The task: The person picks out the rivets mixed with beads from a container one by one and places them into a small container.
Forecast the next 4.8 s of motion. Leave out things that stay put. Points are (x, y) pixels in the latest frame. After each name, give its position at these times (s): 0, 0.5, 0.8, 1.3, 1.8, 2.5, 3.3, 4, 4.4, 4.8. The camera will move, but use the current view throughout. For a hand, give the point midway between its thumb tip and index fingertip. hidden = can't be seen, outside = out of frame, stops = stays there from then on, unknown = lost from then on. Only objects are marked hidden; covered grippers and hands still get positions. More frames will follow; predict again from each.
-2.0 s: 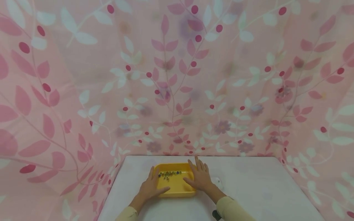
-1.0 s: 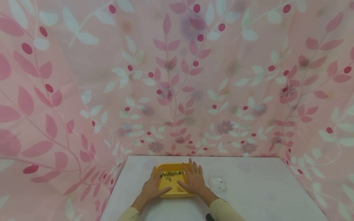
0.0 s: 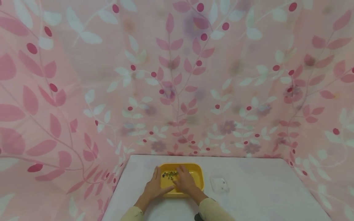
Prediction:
small metal rivet: hidden hidden hidden hidden hidden hidden hidden (178, 180) (175, 177) (174, 173)
right hand: (173, 176) (172, 180) (171, 181) (171, 183) (173, 183) (173, 183) (175, 181) (177, 183) (173, 178) (173, 172)

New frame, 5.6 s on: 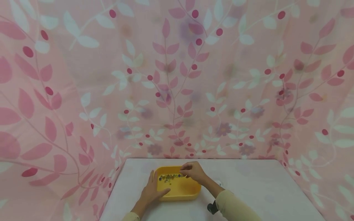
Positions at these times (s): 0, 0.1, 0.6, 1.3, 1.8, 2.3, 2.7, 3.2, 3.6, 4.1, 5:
small metal rivet: (180, 171) (182, 171) (192, 170) (203, 169) (212, 169) (215, 170) (216, 174) (218, 177) (217, 179) (218, 179) hidden
right hand: (179, 172) (181, 171) (190, 171) (202, 169) (212, 169) (215, 171) (217, 173) (218, 176) (219, 177) (218, 179) (216, 181)

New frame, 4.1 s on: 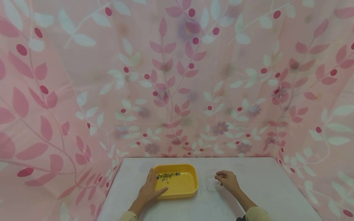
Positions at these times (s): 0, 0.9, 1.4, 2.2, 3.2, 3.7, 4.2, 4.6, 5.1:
right hand: (215, 177) (214, 179) (214, 177) (223, 170) (206, 168) (194, 169) (183, 171) (179, 174) (176, 174)

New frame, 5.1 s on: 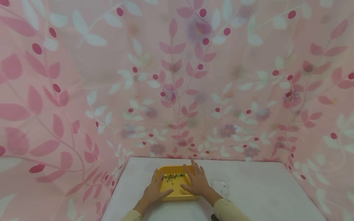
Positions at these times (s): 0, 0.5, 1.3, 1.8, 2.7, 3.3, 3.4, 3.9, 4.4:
right hand: (181, 176) (180, 177) (174, 178) (173, 181) (171, 186) (172, 186) (173, 186) (175, 185) (175, 184)

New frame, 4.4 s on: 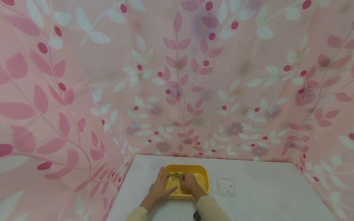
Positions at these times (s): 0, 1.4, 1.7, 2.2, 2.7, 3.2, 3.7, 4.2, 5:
small metal rivet: hidden (183, 178) (184, 176) (190, 174) (197, 172) (201, 171) (209, 170) (216, 171) (223, 174)
right hand: (180, 182) (181, 179) (183, 177) (188, 175) (196, 173) (201, 171) (208, 170) (215, 171) (223, 175)

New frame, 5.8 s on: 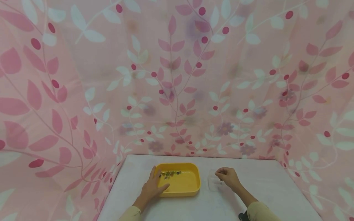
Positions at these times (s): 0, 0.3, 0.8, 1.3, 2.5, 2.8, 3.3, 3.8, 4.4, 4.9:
right hand: (215, 174) (215, 175) (215, 174) (216, 173) (222, 169) (219, 161) (207, 161) (201, 163) (190, 166) (185, 168)

